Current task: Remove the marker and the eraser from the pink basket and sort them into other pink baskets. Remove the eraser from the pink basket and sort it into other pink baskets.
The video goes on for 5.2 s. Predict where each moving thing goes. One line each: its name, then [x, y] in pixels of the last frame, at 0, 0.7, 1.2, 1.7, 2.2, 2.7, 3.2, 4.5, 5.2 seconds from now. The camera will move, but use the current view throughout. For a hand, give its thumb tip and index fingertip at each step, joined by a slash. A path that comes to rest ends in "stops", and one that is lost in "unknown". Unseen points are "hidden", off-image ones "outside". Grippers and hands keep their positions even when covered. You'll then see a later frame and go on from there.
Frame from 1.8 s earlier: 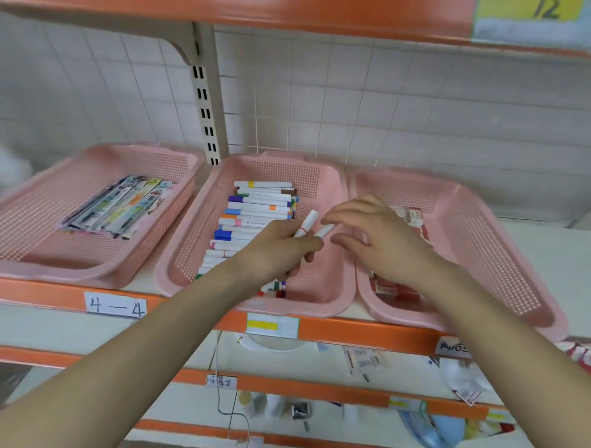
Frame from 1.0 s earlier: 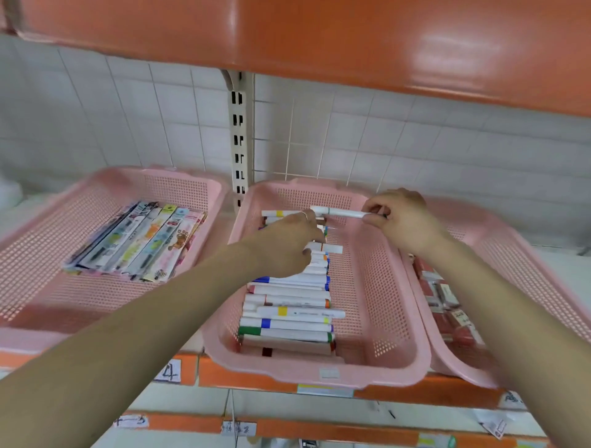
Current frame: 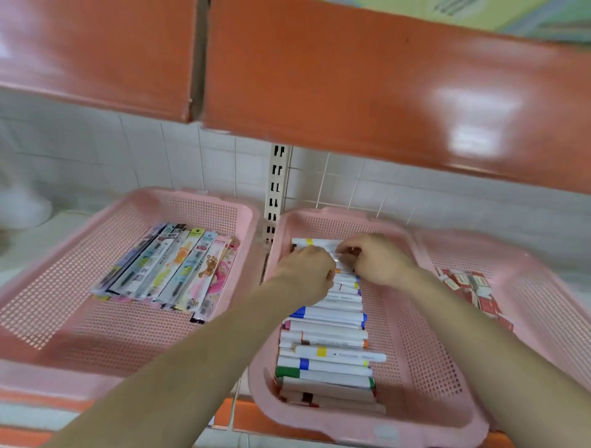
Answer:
left hand: [331, 275]/[331, 274] [376, 288]/[371, 257] outside outside outside outside outside outside outside
right hand: [344, 255]/[337, 254] [435, 300]/[435, 272] outside outside outside outside outside outside outside

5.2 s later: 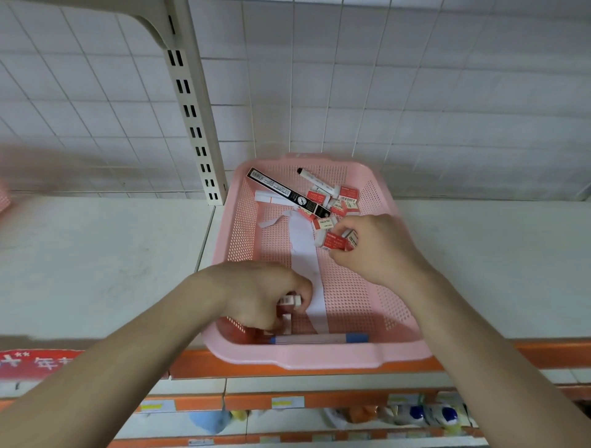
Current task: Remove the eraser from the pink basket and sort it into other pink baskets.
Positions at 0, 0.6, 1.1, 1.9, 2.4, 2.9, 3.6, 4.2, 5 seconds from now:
bunch of red and white erasers: [290, 300] [287, 227] [290, 227] outside outside outside outside outside outside
red and white eraser: [336, 241] [324, 219] [312, 205] outside outside outside hidden hidden hidden
left hand: [280, 320]/[305, 311] [288, 229]/[295, 228] [289, 229]/[302, 207] outside outside outside outside outside outside
right hand: [329, 250]/[329, 239] [313, 230]/[315, 219] [303, 215]/[304, 204] outside outside outside outside outside outside

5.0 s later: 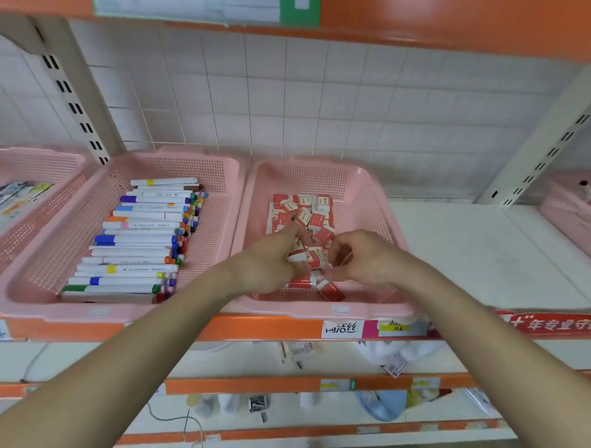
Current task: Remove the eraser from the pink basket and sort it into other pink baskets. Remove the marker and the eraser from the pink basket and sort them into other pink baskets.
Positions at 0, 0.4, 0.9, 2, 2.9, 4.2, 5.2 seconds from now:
bunch of red and white erasers: [300, 256] [304, 239] [305, 230] hidden hidden hidden hidden
left hand: [310, 264]/[311, 248] [319, 246]/[316, 233] [302, 222]/[286, 227] [304, 227]/[294, 215] [587, 305]/[546, 259] outside outside/[572, 217]
right hand: [322, 278]/[328, 265] [318, 251]/[317, 233] [324, 224]/[326, 219] [328, 228]/[331, 208] outside outside outside

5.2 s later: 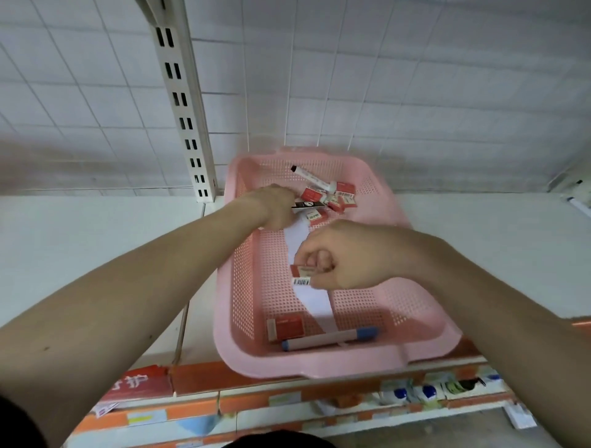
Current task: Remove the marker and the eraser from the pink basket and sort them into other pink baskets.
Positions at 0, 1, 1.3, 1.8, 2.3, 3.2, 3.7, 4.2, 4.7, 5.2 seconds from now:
black pen refill pack: [305, 205] [305, 148] [310, 160] [231, 147] outside outside outside outside outside outside
white marker: hidden [301, 171] [299, 183] [222, 169] outside outside outside outside outside outside
red and white eraser: [304, 274] [320, 235] [337, 191] [298, 176] outside outside outside outside outside hidden
red-sleeved eraser: [285, 327] [305, 239] [321, 204] [256, 190] outside outside outside outside outside outside
left hand: [300, 213]/[288, 208] [296, 183]/[293, 198] [320, 207]/[300, 223] [242, 192]/[232, 205] outside outside outside outside outside outside
right hand: [309, 281]/[296, 270] [300, 256]/[301, 249] [316, 210]/[318, 202] [277, 194]/[277, 163] outside outside outside outside outside outside

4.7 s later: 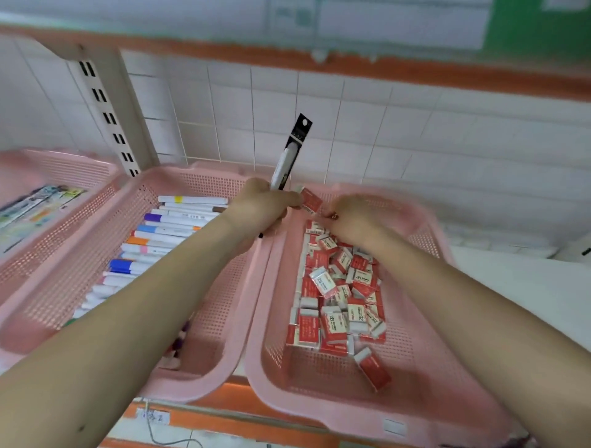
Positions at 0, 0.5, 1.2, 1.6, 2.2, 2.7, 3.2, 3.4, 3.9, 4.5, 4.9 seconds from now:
black pen refill pack: [288, 159] [330, 178] [354, 197] [357, 202] [370, 224] [170, 219] outside outside [30, 187] outside outside
white marker: [283, 168] [316, 184] [324, 237] [331, 238] [333, 253] [235, 251] [132, 236] [141, 225] [180, 204] hidden hidden
red-sleeved eraser: [309, 199] [340, 213] [366, 231] hidden hidden hidden hidden hidden hidden hidden hidden
left hand: [300, 199]/[290, 203] [334, 214]/[321, 220] [329, 225]/[336, 237] [340, 228]/[344, 235] [331, 246]/[339, 254] [203, 234]/[205, 253] [43, 223]/[41, 231] [48, 221]/[54, 231] [89, 192]/[93, 208] [34, 181]/[31, 192] [53, 208]/[58, 202]
right hand: [317, 218]/[321, 228] [336, 227]/[337, 206] [371, 237]/[367, 233] [354, 223]/[351, 230] [345, 235]/[346, 237] [272, 242]/[275, 241] [172, 242]/[162, 236] [179, 232]/[169, 226] [208, 208]/[201, 204] [118, 189]/[116, 177] [54, 196]/[67, 177]

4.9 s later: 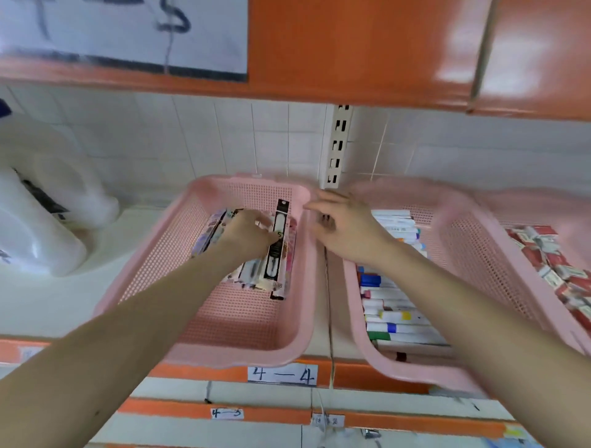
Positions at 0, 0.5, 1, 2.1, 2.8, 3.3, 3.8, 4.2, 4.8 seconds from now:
left hand: [276, 233]/[270, 226] [271, 306]/[284, 254] [286, 268]/[283, 235] outside outside outside outside outside outside
right hand: [311, 222]/[304, 203] [312, 221]/[306, 205] [324, 230]/[318, 208] outside outside outside outside outside outside

